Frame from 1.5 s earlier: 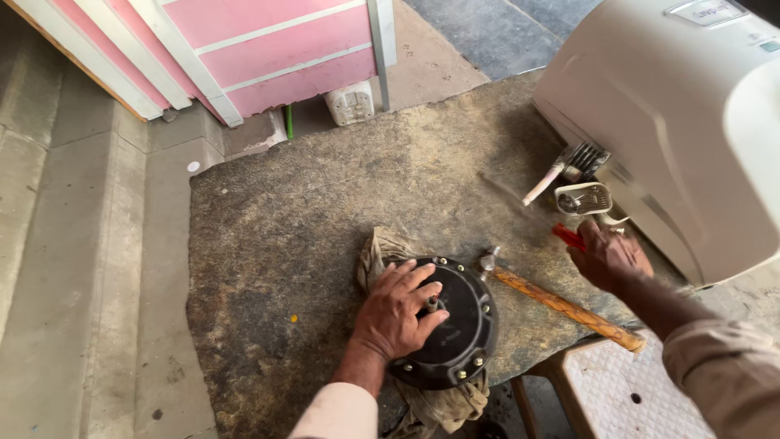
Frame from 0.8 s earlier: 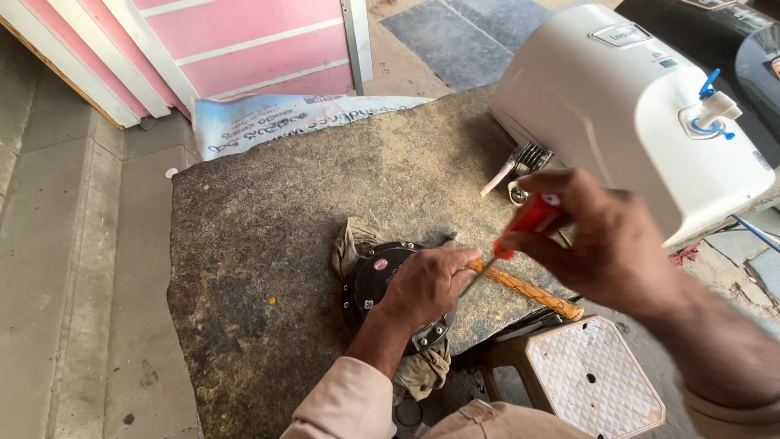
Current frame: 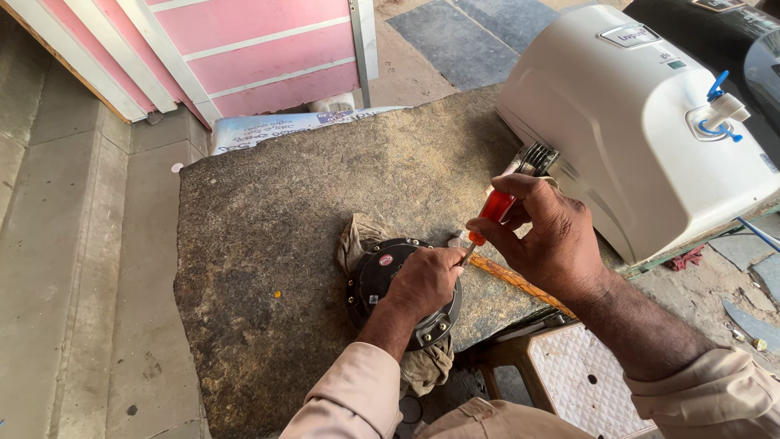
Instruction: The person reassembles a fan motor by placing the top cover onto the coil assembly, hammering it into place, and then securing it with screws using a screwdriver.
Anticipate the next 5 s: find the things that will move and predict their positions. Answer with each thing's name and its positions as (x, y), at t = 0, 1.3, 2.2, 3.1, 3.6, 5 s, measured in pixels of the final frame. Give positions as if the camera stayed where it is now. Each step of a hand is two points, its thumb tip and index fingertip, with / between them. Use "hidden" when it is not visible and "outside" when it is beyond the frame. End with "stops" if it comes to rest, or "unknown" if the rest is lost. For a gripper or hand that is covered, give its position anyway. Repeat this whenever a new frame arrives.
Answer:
red-handled screwdriver: (480, 234) (460, 231) (483, 222) (479, 229) (477, 245) (673, 202)
left hand: (461, 268)/(463, 256) (406, 279)/(405, 268) (415, 279)/(413, 269) (448, 269)/(439, 242) (475, 267)/(477, 268) (464, 238)/(462, 231)
right hand: (476, 228)/(502, 184) (505, 167)/(492, 192) (510, 203)/(496, 180) (495, 219)/(486, 188) (501, 233)/(494, 208) (635, 234)/(622, 225)

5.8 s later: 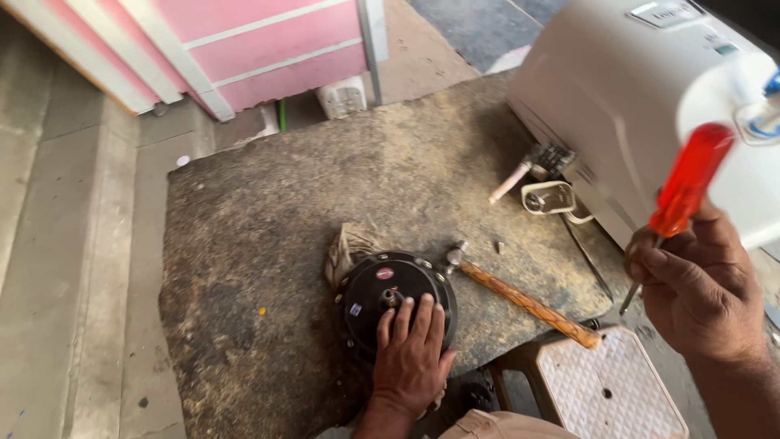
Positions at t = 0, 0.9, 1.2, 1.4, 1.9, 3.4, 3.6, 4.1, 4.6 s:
red-handled screwdriver: (664, 228) (467, 259) (451, 261) (452, 260) (453, 259) (435, 270) (433, 269) (453, 261) (466, 253)
left hand: (452, 349)/(431, 301) (447, 284)/(446, 261) (461, 286)/(456, 267) (457, 286)/(452, 270) (454, 286)/(451, 268) (403, 294)/(405, 282) (407, 291)/(405, 271) (453, 276)/(458, 268) (467, 268)/(457, 274)
right hand: (656, 257)/(656, 219) (476, 257)/(537, 180) (453, 267)/(484, 204) (448, 270)/(477, 202) (446, 268)/(486, 200) (446, 262)/(446, 245) (448, 244)/(439, 213) (456, 254)/(445, 218) (456, 279)/(460, 264)

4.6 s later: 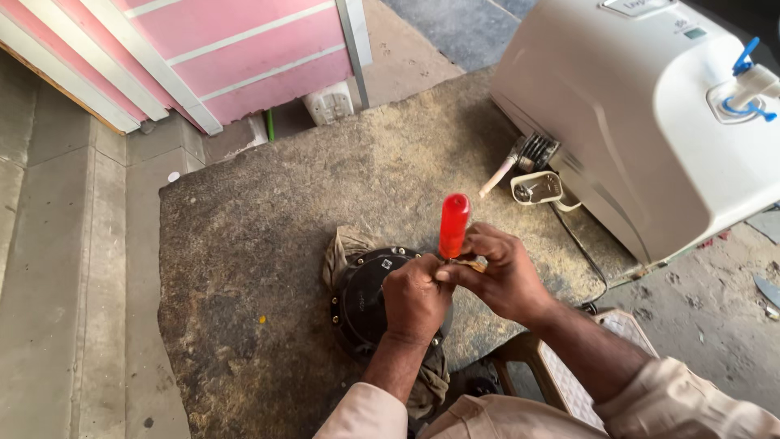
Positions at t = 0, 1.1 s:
red-handled screwdriver: (450, 250) (526, 224)
left hand: (453, 265)/(443, 271) (448, 290)/(447, 270)
right hand: (442, 276)/(445, 261) (540, 234)/(540, 234)

